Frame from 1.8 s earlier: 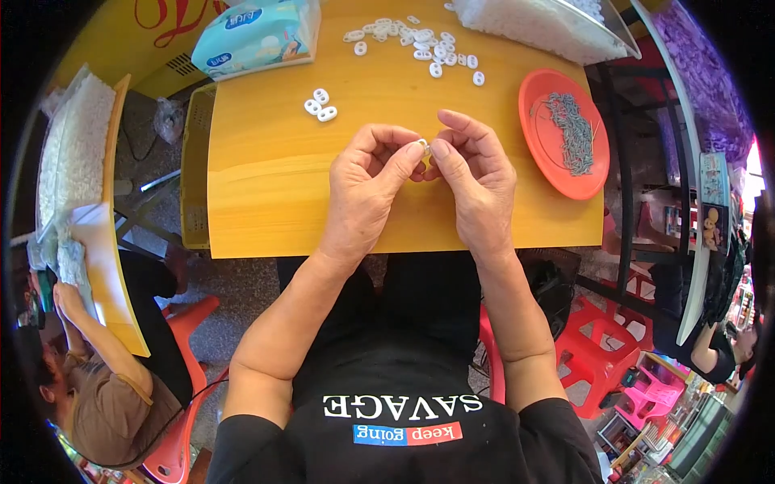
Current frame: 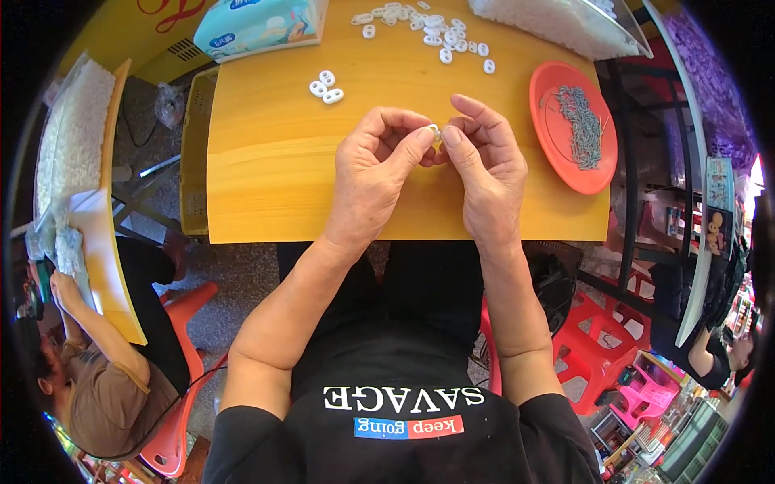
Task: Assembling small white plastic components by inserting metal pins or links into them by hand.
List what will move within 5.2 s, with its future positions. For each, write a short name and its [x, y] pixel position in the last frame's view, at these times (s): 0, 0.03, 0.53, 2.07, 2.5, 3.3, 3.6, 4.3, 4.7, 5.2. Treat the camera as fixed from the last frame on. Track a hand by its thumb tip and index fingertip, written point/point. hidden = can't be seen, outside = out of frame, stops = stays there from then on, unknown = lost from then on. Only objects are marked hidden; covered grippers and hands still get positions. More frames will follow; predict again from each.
small white plastic insert: [432, 129] [432, 129] [431, 129] [431, 126] [433, 127] [433, 130] [427, 131] [425, 132] [424, 135] [419, 122]
left hand: [429, 132]/[425, 125] [428, 132]/[425, 125] [428, 132]/[424, 125] [428, 134]/[422, 124] [428, 134]/[423, 124] [431, 137]/[425, 129] [424, 134]/[420, 129] [422, 135]/[418, 128] [421, 137]/[418, 132] [415, 124]/[412, 117]
right hand: [451, 131]/[454, 101] [450, 131]/[454, 101] [449, 129]/[455, 104] [455, 129]/[453, 104] [456, 127]/[453, 103] [447, 132]/[454, 103] [439, 134]/[443, 107] [440, 133]/[442, 109] [437, 134]/[438, 104] [450, 122]/[444, 101]

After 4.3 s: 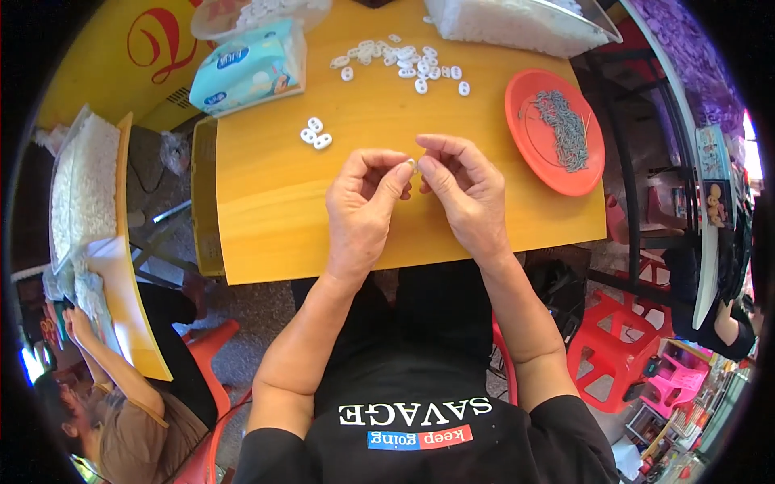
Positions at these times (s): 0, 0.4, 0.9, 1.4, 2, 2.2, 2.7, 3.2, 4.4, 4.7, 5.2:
small white plastic insert: [411, 163] [410, 167] [403, 155] [404, 158] [404, 158] [402, 156] [406, 161] [402, 154] [398, 151] stops
thin bent metal pin: [417, 167] [414, 162] [411, 155] [410, 159] [409, 159] [409, 159] [409, 156] [410, 152] [406, 148] stops
white oval two-hole shell: [420, 86] [420, 86] [420, 86] [420, 86] [420, 86] [420, 86] [420, 86] [425, 84] [431, 128] [416, 144] [418, 141]
left hand: [408, 167]/[403, 161] [407, 169]/[404, 164] [399, 158]/[397, 152] [402, 160]/[399, 153] [401, 162]/[399, 155] [400, 159]/[397, 153] [404, 164]/[402, 158] [397, 155]/[396, 151] stops
right hand: [424, 162]/[423, 140] [421, 164]/[419, 134] [431, 151]/[424, 131] [419, 157]/[414, 141] [415, 155]/[406, 140] [421, 157]/[414, 141] [418, 158]/[414, 149] [427, 77]/[430, 67] [443, 128]/[429, 117] [433, 144]/[419, 130] [428, 140]/[421, 130]

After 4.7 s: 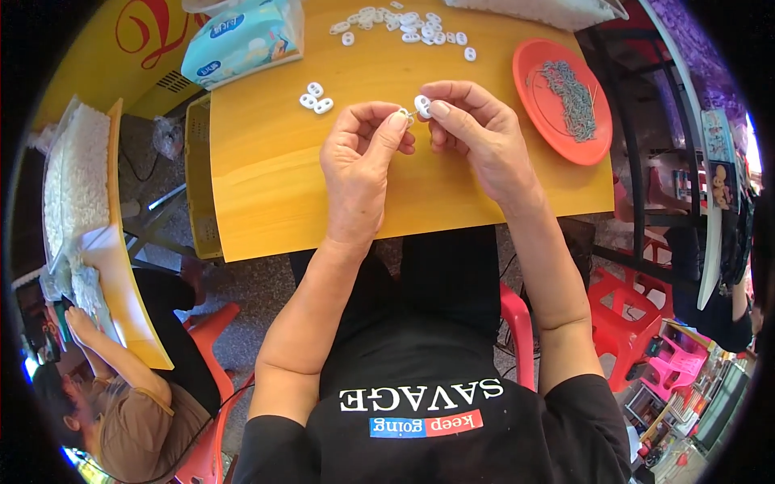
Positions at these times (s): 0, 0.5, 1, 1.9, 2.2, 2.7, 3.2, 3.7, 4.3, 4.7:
white oval two-hole shell: [423, 106] [424, 103] [419, 107] [419, 112] [404, 135] [390, 178] [349, 172] [367, 142] [380, 143] [390, 129]
left hand: [399, 116]/[396, 110] [399, 116]/[395, 110] [400, 115]/[397, 112] [399, 117]/[407, 108] [393, 134]/[429, 115] [396, 192]/[421, 172] [309, 186]/[378, 137] [358, 156]/[363, 155] [369, 147]/[371, 151] [385, 151]/[386, 118]
right hand: [440, 105]/[424, 93] [435, 102]/[426, 93] [430, 110]/[425, 100] [434, 112]/[422, 99] [429, 131]/[423, 76] [403, 186]/[390, 91] [363, 169]/[354, 85] [381, 147]/[370, 124] [396, 144]/[385, 128] [410, 123]/[391, 113]

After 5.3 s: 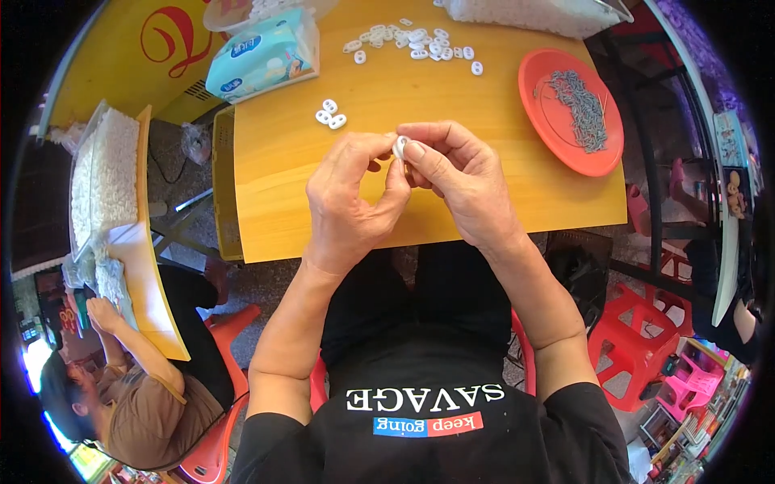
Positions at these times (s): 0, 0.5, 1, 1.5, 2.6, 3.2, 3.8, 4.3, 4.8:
white oval two-hole shell: [401, 148] [407, 146] [405, 154] [400, 149] outside stops
small white plastic insert: hidden hidden hidden hidden hidden hidden [411, 67] [417, 68] [414, 109]
left hand: [397, 161]/[396, 143] [390, 153]/[387, 153] [399, 157]/[395, 166] [395, 150]/[394, 164] [403, 160]/[395, 170] [403, 154]/[394, 168] [401, 153]/[390, 165] [401, 147]/[395, 160] [388, 134]/[395, 126]
right hand: [415, 142]/[402, 135] [417, 149]/[405, 133] [418, 158]/[406, 148] [412, 149]/[405, 140] [400, 8]/[399, 7] [413, 32]/[409, 31] [416, 62]/[411, 57] [422, 67]/[414, 65] [426, 104]/[410, 96]

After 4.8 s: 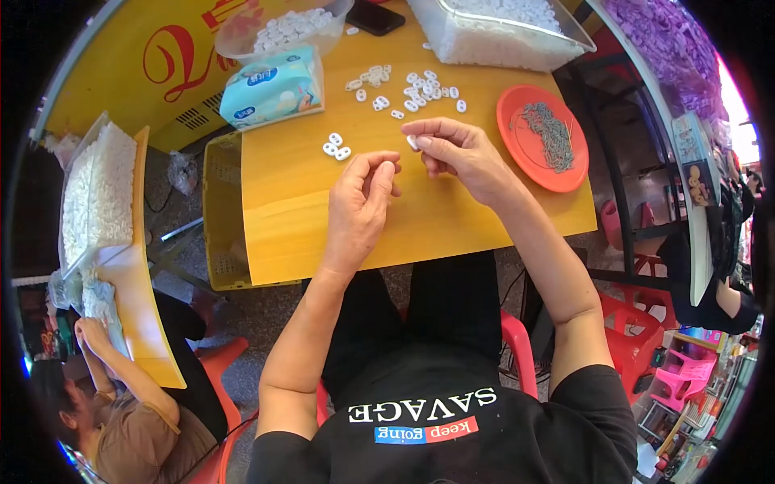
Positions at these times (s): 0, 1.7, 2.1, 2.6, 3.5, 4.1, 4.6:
small white plastic insert: [413, 143] [430, 173] [429, 174] [428, 175] [439, 178] stops
left hand: [392, 165]/[397, 158] [426, 178]/[427, 175] [423, 177]/[424, 174] [421, 179]/[422, 174] [432, 181]/[431, 179] stops
right hand: [423, 139]/[409, 131] [535, 124]/[539, 120] [544, 144]/[541, 137] [533, 153]/[529, 148] [453, 167]/[443, 166] [453, 166]/[443, 172] [450, 169]/[444, 174]

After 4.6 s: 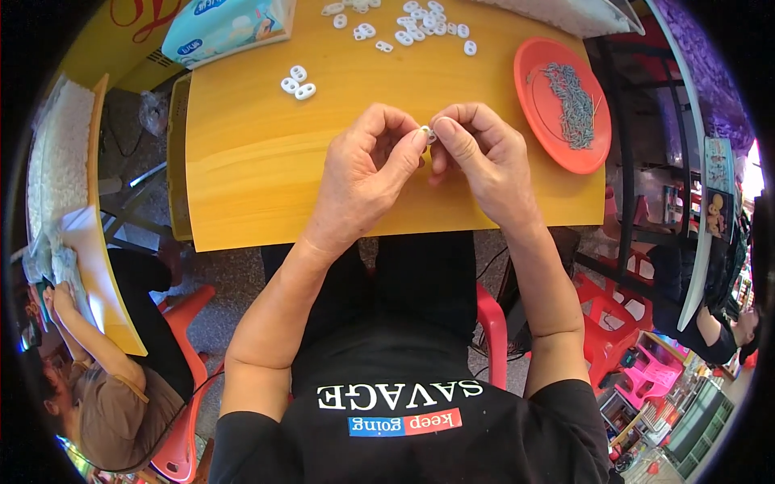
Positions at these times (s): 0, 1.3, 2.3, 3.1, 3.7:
small white plastic insert: [427, 134] [423, 126] [380, 113] [368, 124] [371, 124]
thin bent metal pin: [432, 133] [430, 127] [389, 108] [379, 118] [380, 119]
white oval two-hole shell: [403, 38] [403, 38] [403, 38] [420, 83] hidden
left hand: [422, 136]/[415, 139] [417, 128]/[414, 131] [376, 116]/[376, 121] [363, 128]/[366, 132] [363, 130]/[366, 133]
right hand: [442, 122]/[434, 127] [440, 124]/[436, 127] [437, 47]/[432, 40] [438, 76]/[434, 71] [417, 84]/[421, 73]

